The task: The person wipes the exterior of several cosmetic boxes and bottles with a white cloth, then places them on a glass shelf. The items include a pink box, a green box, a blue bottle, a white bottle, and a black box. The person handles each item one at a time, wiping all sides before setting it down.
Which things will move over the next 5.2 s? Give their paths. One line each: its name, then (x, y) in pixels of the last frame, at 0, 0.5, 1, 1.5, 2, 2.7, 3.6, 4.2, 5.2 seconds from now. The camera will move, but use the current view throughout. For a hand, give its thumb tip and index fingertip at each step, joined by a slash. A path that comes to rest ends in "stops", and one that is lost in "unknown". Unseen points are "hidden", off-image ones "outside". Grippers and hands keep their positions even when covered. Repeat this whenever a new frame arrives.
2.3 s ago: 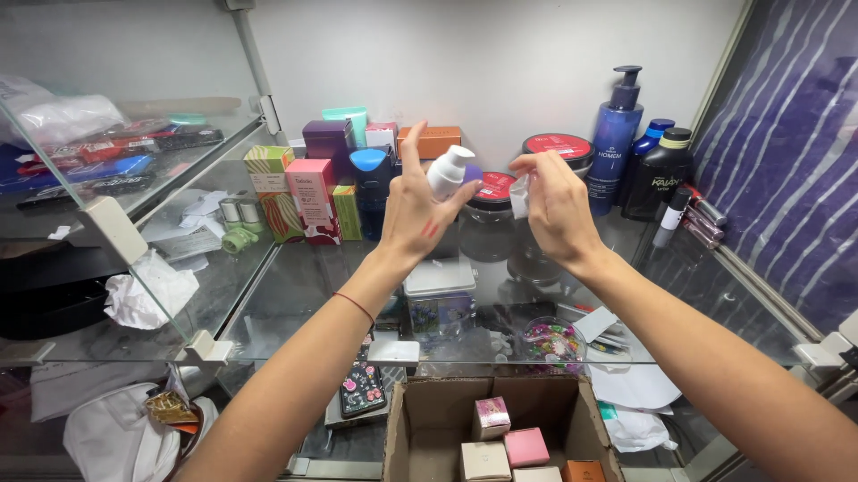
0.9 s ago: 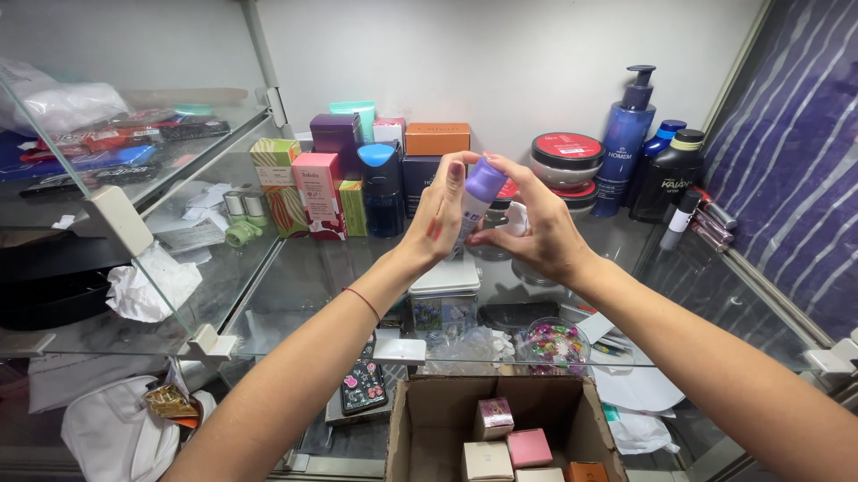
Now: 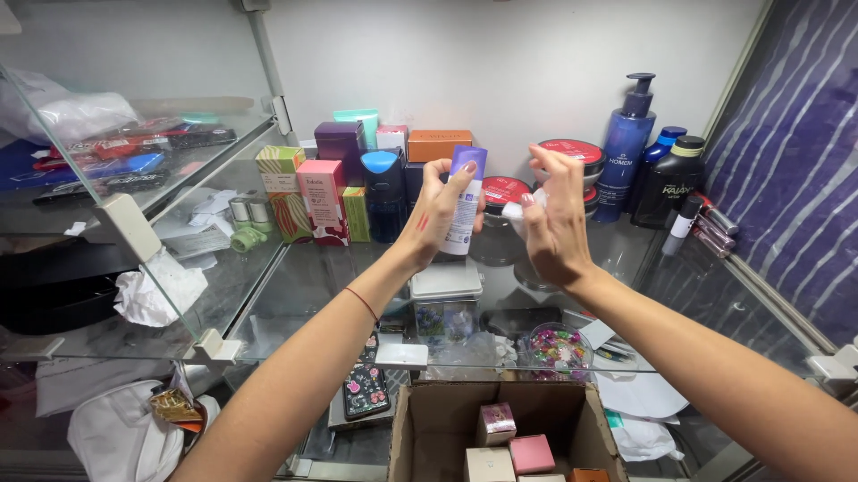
white pump bottle with purple label: (463, 214) (468, 193) (464, 209) (454, 193) (457, 196) (458, 182) (430, 200) (431, 213) hidden
purple bottle cap: (469, 161) (480, 158) (476, 151) (461, 144) (455, 141) (476, 157) (435, 167) (429, 171) hidden
white wiping cloth: (523, 209) (467, 207) (484, 177) (464, 235) (502, 180) (522, 188) (519, 197) (515, 204) (523, 202)
left hand: (471, 162)/(466, 167) (465, 157)/(493, 179) (456, 154)/(493, 173) (425, 148)/(480, 160) (474, 160)/(471, 144) (492, 179)/(473, 146) (450, 190)/(430, 153) (438, 196)/(422, 158) (453, 196)/(437, 136)
right hand: (521, 199)/(529, 147) (466, 252)/(442, 244) (489, 222)/(459, 203) (463, 267)/(438, 263) (512, 225)/(488, 209) (535, 191)/(519, 162) (532, 196)/(510, 169) (529, 199)/(505, 177) (535, 197)/(511, 176)

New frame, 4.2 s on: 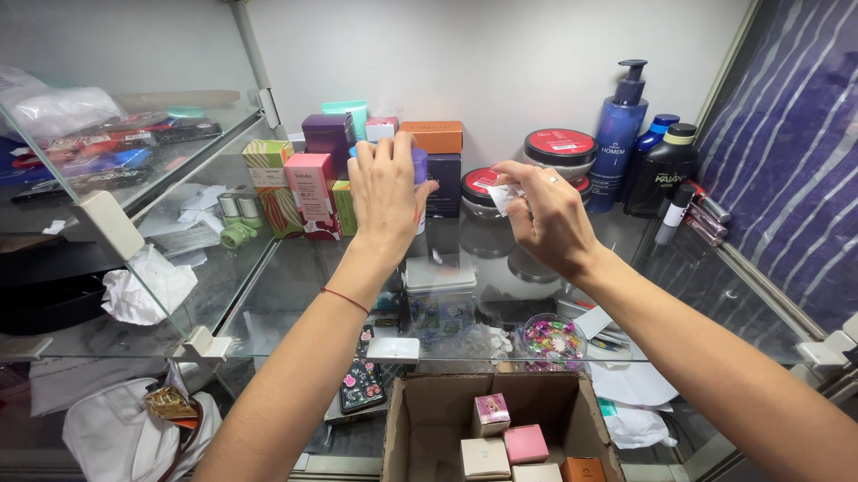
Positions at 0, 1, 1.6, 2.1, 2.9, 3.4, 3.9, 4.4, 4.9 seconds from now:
white pump bottle with purple label: (421, 208) hidden (403, 198) stops
white wiping cloth: (504, 197) (513, 195) (519, 193) (523, 192) (522, 184) (511, 164) (459, 189) (474, 215) (448, 215)
white roll-on bottle with green label: hidden hidden hidden hidden (488, 358) (462, 193) (450, 209) (457, 218) (447, 182)
left hand: (428, 191)/(410, 152) (443, 190)/(425, 129) outside unknown
right hand: (519, 192)/(494, 170) (525, 190)/(501, 169) (536, 191)/(512, 166) (533, 188)/(514, 164) (540, 182)/(518, 159) (528, 173)/(510, 149) (446, 243)/(442, 184) (450, 254)/(454, 179) (463, 241)/(435, 223)

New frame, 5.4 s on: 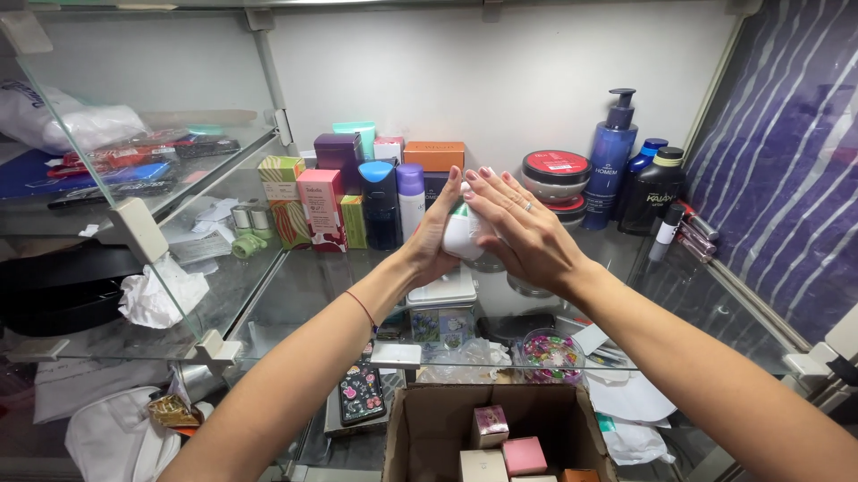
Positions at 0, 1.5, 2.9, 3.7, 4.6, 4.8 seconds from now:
white wiping cloth: (471, 191) (463, 223) (495, 183) (521, 202) stops
white roll-on bottle with green label: (464, 230) (456, 189) (474, 202) (485, 194) (458, 216) (458, 216)
left hand: (454, 169)/(500, 192) (438, 163)/(474, 173) (476, 182)/(466, 163) (511, 215)/(476, 165) (471, 229)/(457, 188) (468, 229)/(456, 194)
right hand: (471, 245)/(464, 198) (468, 252)/(452, 245) (505, 195)/(492, 163) (503, 180)/(494, 195) (511, 186)/(511, 191) (511, 187)/(510, 193)

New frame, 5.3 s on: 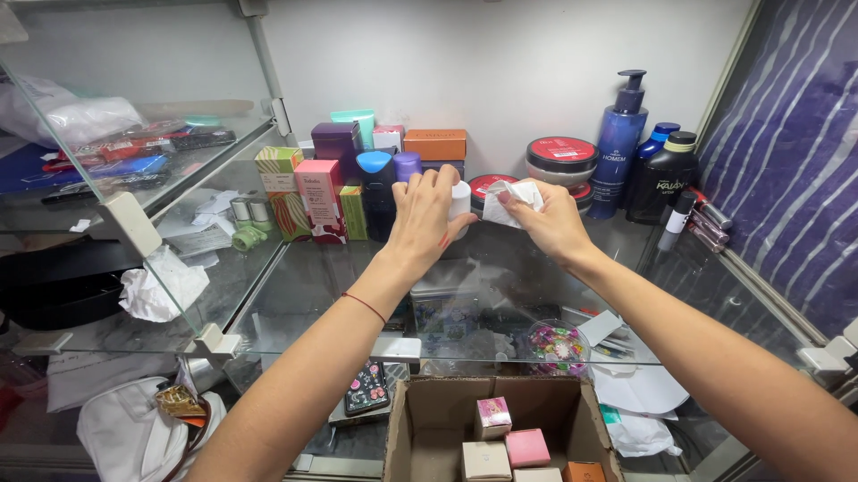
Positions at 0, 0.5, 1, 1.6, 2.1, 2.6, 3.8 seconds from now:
white wiping cloth: (509, 202) (510, 201) (510, 201) (491, 237) (495, 245) (499, 275) (520, 155)
black Kaiak box: hidden hidden hidden outside outside hidden (465, 192)
left hand: (470, 218)/(455, 185) (465, 216)/(460, 183) (458, 216)/(456, 181) (483, 185)/(500, 170) (526, 441)/(536, 437) (454, 462)/(481, 428) (471, 154)/(488, 155)
right hand: (500, 194)/(502, 197) (500, 198)/(502, 199) (501, 200)/(502, 199) (484, 237)/(486, 228) (510, 254)/(481, 233) (512, 281)/(482, 266) (531, 158)/(511, 126)

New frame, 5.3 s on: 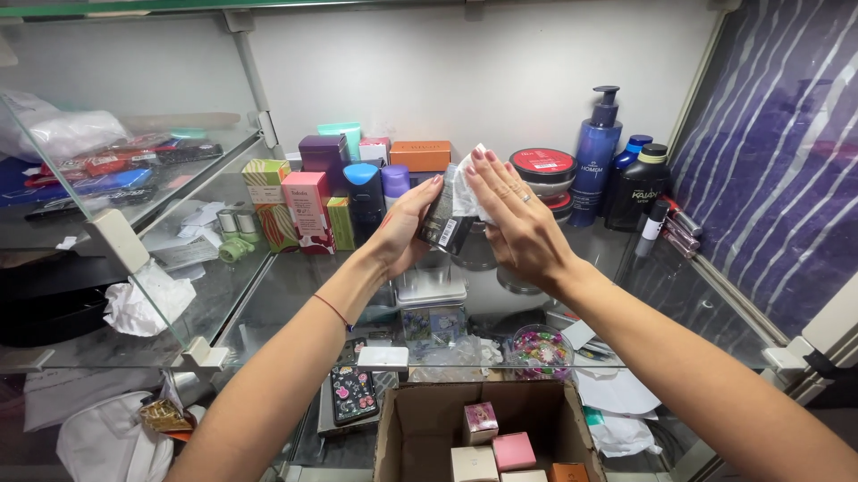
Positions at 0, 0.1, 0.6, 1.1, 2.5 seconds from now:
white wiping cloth: (468, 186) (459, 194) (427, 243) (471, 186) (428, 289)
black Kaiak box: (449, 214) (443, 208) (439, 195) (444, 223) (398, 168)
left hand: (441, 178)/(457, 177) (437, 176)/(445, 176) (429, 158)/(471, 185) (457, 198)/(469, 191) (355, 142)/(410, 141)
right hand: (491, 214)/(464, 174) (480, 221)/(450, 182) (453, 272)/(413, 236) (499, 207)/(464, 169) (455, 294)/(420, 277)

